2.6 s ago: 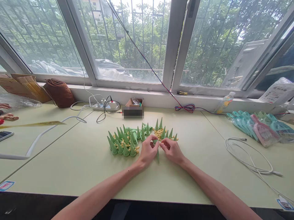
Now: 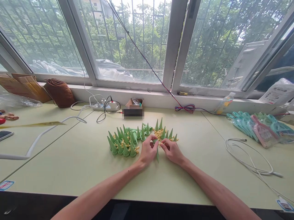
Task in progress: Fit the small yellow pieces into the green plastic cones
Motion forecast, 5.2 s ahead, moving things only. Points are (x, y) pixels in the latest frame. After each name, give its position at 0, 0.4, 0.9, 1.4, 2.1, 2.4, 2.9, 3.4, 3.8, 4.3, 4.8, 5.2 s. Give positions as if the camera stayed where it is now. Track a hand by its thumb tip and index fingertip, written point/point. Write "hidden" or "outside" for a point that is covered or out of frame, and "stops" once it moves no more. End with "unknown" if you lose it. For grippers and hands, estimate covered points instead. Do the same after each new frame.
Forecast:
green plastic cone: (157, 151) (157, 151) (157, 151) (159, 152) (159, 152) (159, 150) (159, 145) (159, 143) (159, 145) (160, 146) stops
left hand: (159, 141)/(158, 141) (159, 141)/(158, 141) (160, 142)/(159, 141) (161, 143)/(160, 141) (162, 144)/(160, 141) (159, 141)/(161, 140) (164, 146)/(164, 142) (163, 144)/(164, 143) (163, 148)/(158, 152) (165, 150)/(158, 151) (165, 151)/(161, 149) (164, 150)/(163, 148)
right hand: (161, 144)/(162, 147) (161, 143)/(162, 147) (162, 143)/(167, 150) (162, 142)/(164, 148) (163, 141)/(166, 150) (163, 140)/(167, 150) (164, 140)/(167, 150) (165, 139)/(169, 149) (165, 139)/(170, 149) (164, 141)/(169, 150) (163, 141)/(164, 147) (162, 143)/(163, 149)

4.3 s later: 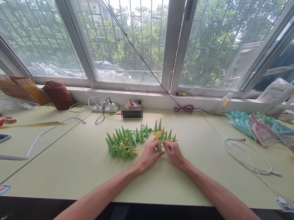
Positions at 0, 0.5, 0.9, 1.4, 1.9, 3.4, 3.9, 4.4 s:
left hand: (164, 151)/(158, 152) (164, 152)/(160, 150) (164, 151)/(162, 149) stops
right hand: (163, 142)/(168, 151) (163, 142)/(163, 148) (161, 144)/(162, 150) (162, 145)/(165, 151) stops

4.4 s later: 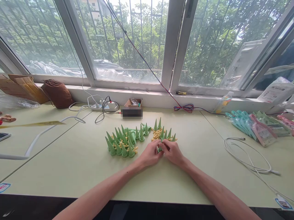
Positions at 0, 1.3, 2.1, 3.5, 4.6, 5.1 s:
green plastic cone: (159, 149) (155, 143) (158, 147) (173, 141) stops
left hand: (162, 151)/(163, 150) (161, 143)/(159, 136) (158, 151)/(164, 144) (162, 149)/(164, 148) (162, 148)/(164, 148) (163, 149)/(165, 151)
right hand: (161, 144)/(165, 150) (166, 140)/(164, 144) (158, 148)/(158, 151) (176, 129)/(175, 135) (157, 120)/(157, 122) (157, 123)/(158, 126)

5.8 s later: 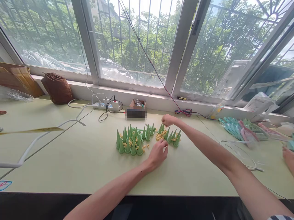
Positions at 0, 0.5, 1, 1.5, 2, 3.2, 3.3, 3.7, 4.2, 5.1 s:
pile of small yellow pieces: (160, 136) (160, 136) (160, 136) (160, 136) (160, 136) (159, 136) (159, 136) (157, 137) (157, 140) (162, 151)
left hand: (166, 147)/(168, 148) (166, 146)/(167, 141) (169, 143)/(166, 131) (171, 144)/(169, 133) (173, 142)/(173, 133) (169, 149)/(166, 137) (168, 150)/(165, 137) (169, 146)/(166, 141) (164, 147)/(166, 147) (160, 130)/(158, 126)
right hand: (164, 124)/(164, 127) (164, 118)/(166, 121) (177, 141)/(179, 129) (174, 143)/(174, 135) (177, 140)/(176, 133) (176, 140)/(175, 134) (175, 140)/(175, 134) (174, 139)/(174, 134) (174, 140)/(173, 135) (172, 141)/(173, 133)

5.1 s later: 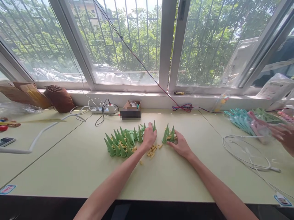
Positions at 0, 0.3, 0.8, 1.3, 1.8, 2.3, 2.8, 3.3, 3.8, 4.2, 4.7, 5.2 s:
green plastic cone: (154, 126) (154, 126) (153, 129) (154, 139) (158, 136) (157, 138) stops
bunch of green cones: (129, 148) (129, 148) (129, 148) (129, 148) (129, 148) (129, 148) (129, 148) (128, 150) (129, 151) (129, 150) (128, 146) (155, 120)
left hand: (156, 130)/(153, 125) (156, 129)/(155, 128) (155, 130)/(155, 131) (156, 139)/(156, 142) (157, 140)/(155, 137) (136, 144)/(134, 140) (131, 141)/(130, 138) (130, 140)/(129, 143) (130, 138)/(127, 147) (127, 138)/(123, 149) (123, 133)/(118, 145) (153, 104)/(149, 113)

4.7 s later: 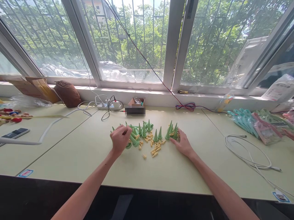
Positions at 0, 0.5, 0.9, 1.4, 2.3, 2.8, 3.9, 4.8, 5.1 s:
bunch of green cones: (133, 140) (159, 116) (163, 119) (163, 126) stops
green plastic cone: hidden hidden hidden hidden (148, 126) (148, 125) (146, 115) (145, 141) (144, 142)
left hand: (128, 127)/(124, 138) (157, 101)/(154, 109) (163, 107)/(160, 112) (166, 115)/(162, 119) (162, 111)/(160, 114) (155, 123)/(153, 123) (152, 116)/(150, 116) (145, 144)/(143, 147) (146, 142)/(146, 143)

